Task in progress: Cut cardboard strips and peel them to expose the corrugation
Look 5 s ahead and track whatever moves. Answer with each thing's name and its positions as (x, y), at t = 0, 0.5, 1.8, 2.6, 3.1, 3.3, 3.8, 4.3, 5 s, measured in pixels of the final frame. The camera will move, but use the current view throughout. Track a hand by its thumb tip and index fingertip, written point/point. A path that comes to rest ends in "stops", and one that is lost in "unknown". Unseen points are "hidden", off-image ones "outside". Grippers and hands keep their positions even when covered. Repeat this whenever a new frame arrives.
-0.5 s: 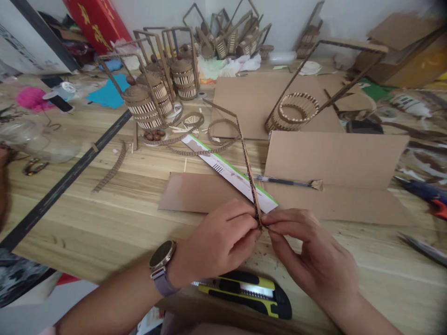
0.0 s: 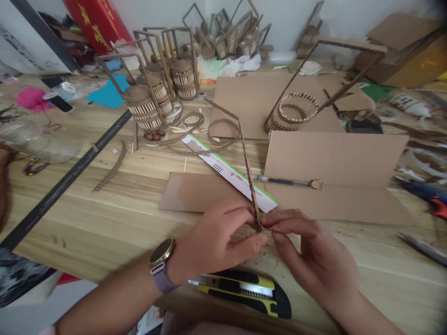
left hand: (262, 232)/(254, 237) (254, 220)/(253, 235) (260, 223)/(263, 226) (258, 222)/(252, 235) (257, 228)/(247, 245) (260, 233)/(254, 244) (260, 229)/(255, 243) (257, 233)/(250, 245) (257, 228)/(256, 244)
right hand: (274, 231)/(274, 235) (267, 225)/(260, 223) (268, 227)/(265, 232) (270, 227)/(267, 228) (270, 225)/(270, 230) (272, 224)/(270, 227) (268, 228)/(262, 231) (277, 223)/(277, 223) (266, 227)/(262, 230)

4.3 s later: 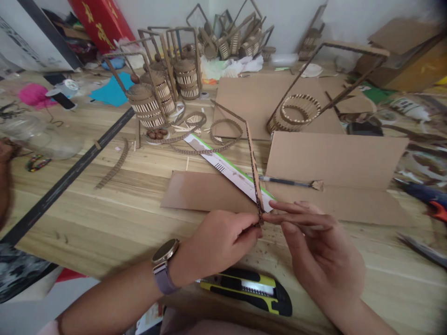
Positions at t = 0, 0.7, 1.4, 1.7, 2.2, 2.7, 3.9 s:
left hand: (259, 231)/(253, 244) (259, 227)/(258, 242) (258, 225)/(250, 241) (257, 234)/(253, 248) (261, 227)/(256, 240) (261, 236)/(262, 245) (263, 224)/(267, 232)
right hand: (280, 222)/(280, 221) (269, 225)/(265, 229) (269, 227)/(264, 229) (277, 224)/(273, 226) (268, 226)/(264, 228) (281, 222)/(273, 222) (270, 225)/(268, 229)

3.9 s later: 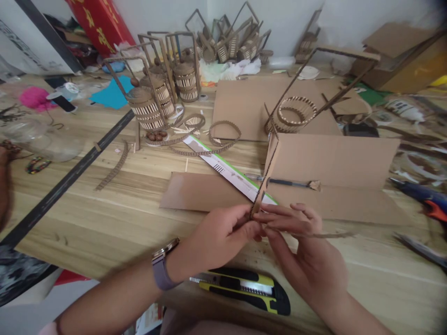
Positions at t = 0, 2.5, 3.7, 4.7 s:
long thin corrugated cardboard strip: (256, 207) (246, 193) (242, 190) (242, 192)
black-handled scissors: (432, 255) outside hidden (296, 225)
left hand: (261, 223)/(265, 232) (253, 200)/(250, 205) (250, 193)/(251, 212) (248, 195)/(250, 213)
right hand: (268, 225)/(265, 228) outside/(435, 260) unknown

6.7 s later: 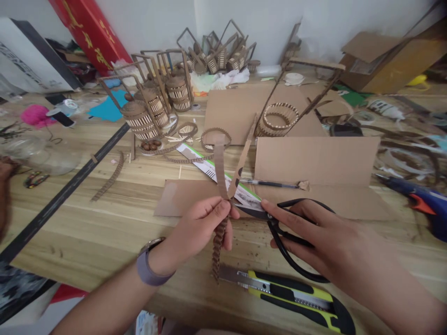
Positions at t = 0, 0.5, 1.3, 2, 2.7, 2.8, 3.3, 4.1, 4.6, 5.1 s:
black-handled scissors: (282, 228) (281, 227) (284, 229) (286, 231) (279, 240) (279, 240) (278, 226) (277, 221) stops
left hand: (235, 198)/(235, 219) (235, 198)/(235, 219) (236, 202)/(242, 220) (237, 202)/(241, 223) (240, 207)/(238, 224) (241, 207)/(239, 223) (239, 204)/(239, 220) (237, 204)/(235, 223) (239, 199)/(236, 222) (234, 200)/(233, 222)
right hand: (284, 234)/(261, 203) (284, 235)/(260, 202) (286, 236)/(263, 203) (288, 237)/(264, 207) (270, 240)/(254, 207) (269, 239)/(254, 207) (280, 235)/(259, 201) (276, 229)/(260, 201) stops

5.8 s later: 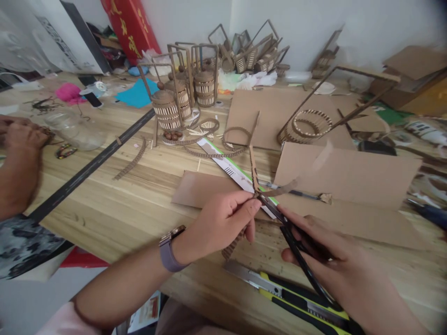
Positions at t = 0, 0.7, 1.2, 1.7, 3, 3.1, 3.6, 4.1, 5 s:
long thin corrugated cardboard strip: (256, 191) (261, 197) (263, 205) (264, 209) (262, 206) (262, 205) (264, 208) (267, 208) (265, 202)
black-handled scissors: (293, 236) (294, 244) (287, 246) stops
left hand: (261, 200)/(252, 226) (263, 207)/(257, 224) (261, 218)/(255, 233) (266, 221)/(261, 238) (263, 212)/(253, 233) (261, 213)/(250, 232) (261, 215)/(257, 233) (265, 218)/(260, 233) (264, 210)/(258, 226)
right hand: (285, 239)/(271, 208) (294, 232)/(282, 211) (268, 216)/(265, 220) (272, 215)/(273, 221) (271, 219)/(262, 215) (271, 216)/(264, 217) (270, 215)/(268, 220) (271, 210)/(270, 218) unknown

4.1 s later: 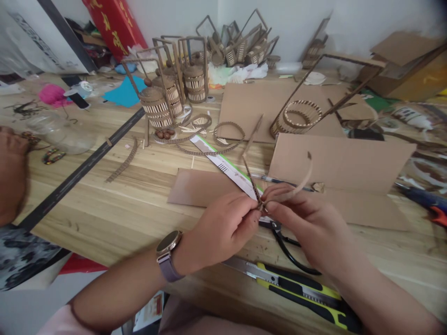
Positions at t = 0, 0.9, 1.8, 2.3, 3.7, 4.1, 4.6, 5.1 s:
left hand: (258, 211)/(254, 226) (256, 202)/(252, 219) (258, 209)/(254, 219) (259, 212)/(255, 223) (259, 208)/(254, 226) (249, 215)/(241, 228) (246, 216)/(236, 228) (245, 215)/(236, 225)

